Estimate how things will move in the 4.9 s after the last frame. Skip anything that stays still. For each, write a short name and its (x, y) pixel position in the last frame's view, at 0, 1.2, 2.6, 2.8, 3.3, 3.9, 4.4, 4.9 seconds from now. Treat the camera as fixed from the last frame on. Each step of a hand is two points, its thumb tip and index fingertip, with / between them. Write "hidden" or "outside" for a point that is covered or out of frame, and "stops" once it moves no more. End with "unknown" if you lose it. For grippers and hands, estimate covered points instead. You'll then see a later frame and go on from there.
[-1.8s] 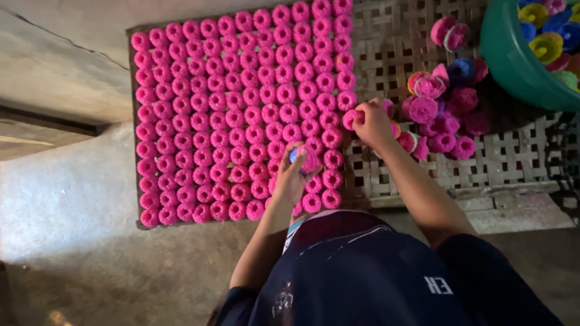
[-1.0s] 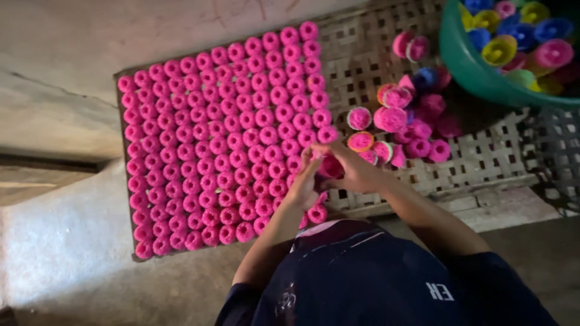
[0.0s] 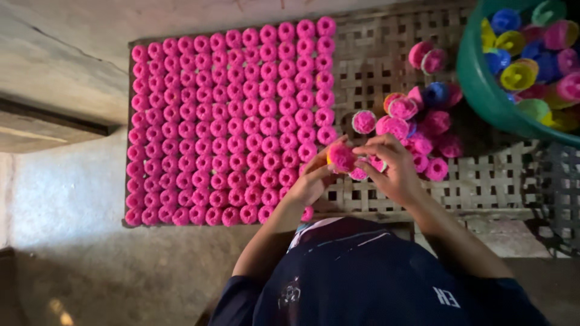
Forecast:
pink ring-shaped cake: (342, 157) (351, 155) hidden hidden (346, 143) stops
pink ring-shaped cake: (364, 121) (364, 121) (340, 167) (338, 158) (360, 149) (346, 167) hidden hidden
pink ring-shaped cake: (359, 171) (359, 171) (359, 171) (359, 171) (359, 171) (359, 171) (352, 161) (348, 166)
stack of yellow and green molds: (333, 158) (301, 153) (320, 164) (314, 160) (311, 150) (311, 149) (331, 167) (334, 161)
left hand: (335, 166)/(342, 138) (304, 151)/(297, 131) (332, 169)/(336, 152) (326, 165)/(327, 150) (327, 161)/(321, 143) (317, 155)/(315, 142) (326, 158)/(340, 155) (346, 170)/(347, 156)
right hand: (355, 165)/(355, 150) (355, 151)/(363, 136) (338, 180)/(339, 168) (352, 159)/(351, 148) (360, 156)/(371, 142) (348, 171)/(353, 164) (355, 185)/(357, 152) (350, 180)/(349, 167)

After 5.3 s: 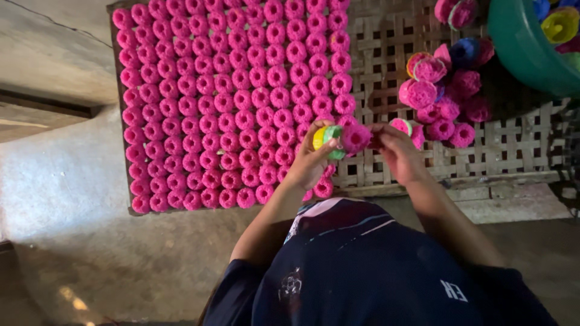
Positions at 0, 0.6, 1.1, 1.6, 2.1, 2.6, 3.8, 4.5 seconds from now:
pink ring-shaped cake: (355, 138) (344, 162) stops
pink ring-shaped cake: (399, 129) (399, 129) (399, 123) (354, 151) (353, 149) (378, 137) (341, 188) hidden
stack of yellow and green molds: (327, 140) (320, 123) (324, 131) (345, 150) (339, 144) (339, 122) (345, 145) outside
left hand: (334, 143)/(330, 126) (323, 135)/(316, 125) (321, 133)/(315, 124) (336, 143)/(349, 133) (339, 149)/(338, 133) (343, 147)/(331, 129) (333, 142)/(324, 127) (353, 134)/(352, 125)
right hand: (380, 138)/(368, 129) (346, 162)/(354, 155) (398, 133)/(393, 106) (353, 172)/(359, 125) (360, 152)/(363, 144) (377, 143)/(384, 128) (356, 160)/(364, 129) (398, 105)/(403, 76)

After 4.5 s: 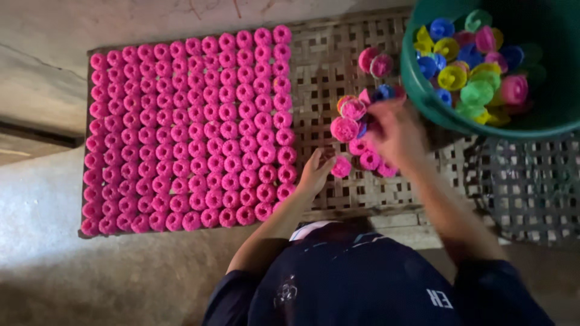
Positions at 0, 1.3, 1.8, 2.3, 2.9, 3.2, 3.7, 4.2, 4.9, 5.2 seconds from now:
stack of rainbow-colored molds: hidden (328, 155) (324, 150) (334, 149) (333, 152) (338, 147) (312, 141) (332, 152) (305, 134) (300, 139)
pink ring-shaped cake: hidden hidden (360, 135) (365, 128) (346, 153) (348, 152) (349, 143) hidden hidden hidden
pink ring-shaped cake: hidden hidden hidden hidden hidden hidden hidden (347, 152) (361, 123) hidden
left hand: (333, 162)/(333, 154) (336, 165)/(333, 141) (310, 136)/(326, 135) (324, 140)/(331, 133) (332, 147)/(339, 137) (339, 149)/(344, 136) (324, 143)/(317, 130) (325, 145)/(338, 138) (307, 134)/(301, 123) (304, 138)/(295, 125)
right hand: (371, 135)/(373, 111) (366, 141)/(361, 117) (356, 153)/(361, 115) (395, 149)/(378, 115) (344, 172)/(349, 133) (344, 163)/(345, 147) (352, 155)/(362, 118) (341, 174)/(355, 120) (370, 128)/(369, 122) (346, 144)/(348, 128)

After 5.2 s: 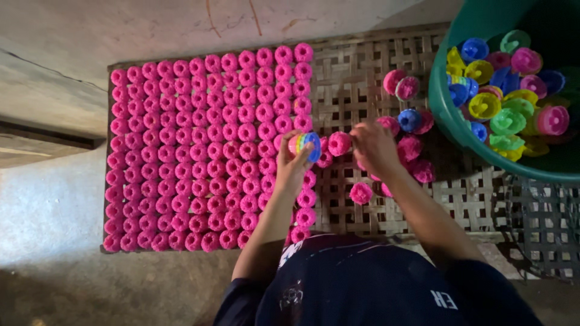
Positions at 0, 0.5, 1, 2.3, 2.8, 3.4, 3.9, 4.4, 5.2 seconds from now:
stack of rainbow-colored molds: (305, 147) (302, 149) (330, 152) (321, 144) (327, 150) (315, 143) (328, 146) (335, 154) (312, 148)
pink ring-shaped cake: (388, 125) (368, 127) (348, 152) hidden hidden hidden hidden hidden hidden
pink ring-shaped cake: hidden hidden hidden (375, 129) (346, 153) (365, 127) hidden hidden hidden
pink ring-shaped cake: hidden hidden hidden hidden hidden hidden (376, 121) (350, 155) (375, 132)
blue plastic mold: (409, 120) (409, 120) (409, 120) (409, 120) (409, 120) (409, 120) (386, 118) (352, 154) (320, 147)
left hand: (309, 145)/(300, 132) (306, 147)/(298, 137) (333, 155)/(334, 140) (333, 151)/(315, 133) (332, 151)/(328, 138) (327, 148)/(298, 126) (322, 143)/(317, 135) (331, 148)/(341, 140) (310, 149)/(299, 138)
right hand: (352, 150)/(353, 135) (363, 144)/(366, 116) (347, 165)/(349, 144) (372, 138)/(371, 111) (345, 172)/(344, 140) (380, 141)/(379, 120) (380, 134)/(385, 109) (353, 174)/(352, 146) (383, 136)/(383, 129)

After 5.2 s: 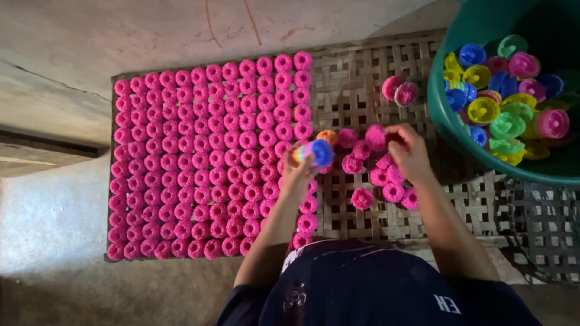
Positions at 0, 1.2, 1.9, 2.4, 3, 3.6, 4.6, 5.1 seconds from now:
stack of rainbow-colored molds: (314, 153) (331, 147) (330, 154) (331, 149) (528, 102) (514, 111) stops
blue plastic mold: (321, 152) (341, 148) hidden hidden hidden hidden hidden hidden
orange plastic mold: (326, 138) (353, 138) (344, 145) (339, 149) hidden hidden hidden hidden
pink ring-shaped cake: hidden (363, 138) (349, 157) (370, 149) hidden hidden hidden hidden
pink cake in pink mold: (392, 88) (392, 88) (392, 88) (392, 88) (413, 79) (376, 118) (368, 162) hidden
pink cake in pale green mold: (405, 93) (405, 93) (405, 93) (405, 93) (405, 93) (383, 128) (352, 189) (352, 189)
left hand: (312, 155)/(301, 144) (331, 151)/(320, 136) (337, 156)/(330, 141) (328, 149)/(318, 138) (405, 91)/(405, 59) (365, 123)/(369, 115) (358, 162)/(363, 153) (336, 143)/(339, 137)
right hand: (384, 142)/(384, 135) (371, 130)/(366, 123) (350, 171)/(348, 161) (369, 150)/(374, 133) (515, 101)/(549, 79) (387, 135)/(393, 107) (361, 173)/(364, 158) (407, 142)/(411, 129)

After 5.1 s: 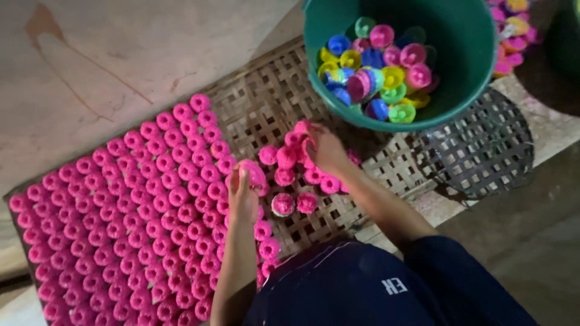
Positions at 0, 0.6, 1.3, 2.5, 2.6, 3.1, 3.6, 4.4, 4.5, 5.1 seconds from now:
green plastic basin: (401, 50) (401, 50) (401, 50) (374, 62) (368, 64) (468, 121) (456, 146) (426, 138) stops
pink cake in pale green mold: (283, 205) (284, 207) (276, 193) hidden hidden hidden hidden hidden hidden hidden
pink ring-shaped cake: hidden hidden hidden hidden hidden hidden hidden (213, 118) (208, 108) (200, 100)
pink ring-shaped cake: hidden hidden hidden hidden hidden hidden hidden (276, 100) (256, 94) (218, 94)
left hand: (243, 172)/(246, 164) (243, 185)/(245, 177) (266, 192)/(268, 177) (279, 171)/(282, 159) (277, 172)/(281, 160) (264, 166)/(268, 157) (234, 169)/(228, 162) (216, 123)/(205, 110) (212, 111)/(200, 102) (194, 98)/(188, 91)
right hand: (308, 140)/(305, 128) (287, 217)/(271, 198) (284, 198)/(277, 193) (416, 115)/(416, 114) (408, 123)/(404, 125) (493, 214)/(490, 211) (469, 186)/(471, 172) (274, 103)/(277, 86) (252, 94)/(257, 77) (215, 88)/(220, 81)

